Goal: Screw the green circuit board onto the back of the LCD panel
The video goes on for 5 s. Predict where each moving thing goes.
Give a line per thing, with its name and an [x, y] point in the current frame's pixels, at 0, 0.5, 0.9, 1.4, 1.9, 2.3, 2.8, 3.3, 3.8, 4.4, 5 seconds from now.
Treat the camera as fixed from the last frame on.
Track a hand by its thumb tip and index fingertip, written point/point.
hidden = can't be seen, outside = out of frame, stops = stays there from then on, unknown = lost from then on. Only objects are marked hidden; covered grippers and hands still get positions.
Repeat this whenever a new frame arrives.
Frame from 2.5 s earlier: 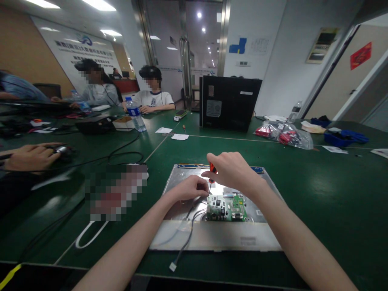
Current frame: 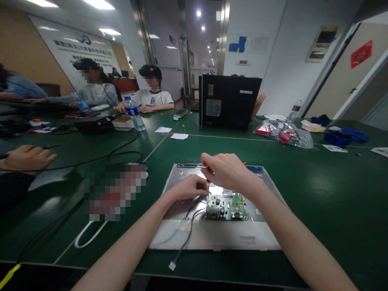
right hand: [204, 169]/[206, 166] [204, 166]/[212, 169] [208, 173]/[210, 171] [202, 176]/[207, 169] [203, 172]/[210, 168] [206, 173]/[210, 167] [209, 175]/[209, 167] [208, 174]/[208, 166] [206, 173]/[207, 167] [203, 168]/[210, 165] [202, 169]/[210, 166]

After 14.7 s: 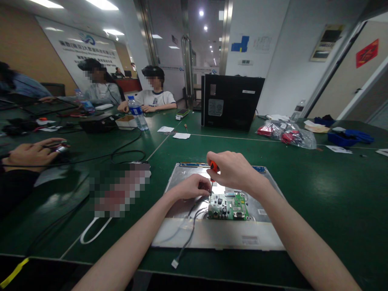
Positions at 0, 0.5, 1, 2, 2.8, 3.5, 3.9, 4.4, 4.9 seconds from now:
right hand: [211, 171]/[211, 167] [211, 171]/[211, 167] [211, 169]/[209, 163] [207, 170]/[211, 163] [206, 164]/[213, 159] [206, 168]/[210, 161] [206, 168]/[211, 161] [209, 172]/[210, 164] [210, 167]/[211, 162]

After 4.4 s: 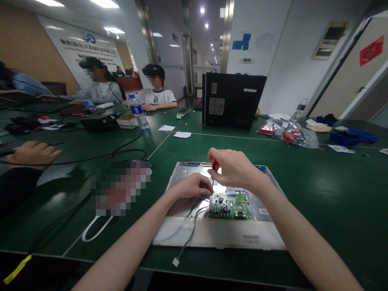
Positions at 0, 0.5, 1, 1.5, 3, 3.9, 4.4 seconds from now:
orange-handled screwdriver: [215, 169] [214, 169] [214, 169] [214, 169] [215, 167] [221, 163] [231, 174]
left hand: [210, 196]/[212, 196] [210, 196]/[212, 196] [209, 195]/[211, 195] [208, 194]/[210, 195] [208, 194]/[210, 194] [193, 207]/[197, 211] [205, 213]/[210, 216]
right hand: [210, 171]/[211, 163] [211, 166]/[212, 161] [210, 166]/[212, 160] [210, 166]/[211, 161] [214, 165]/[212, 161] [218, 162]/[218, 156] [227, 166]/[230, 158]

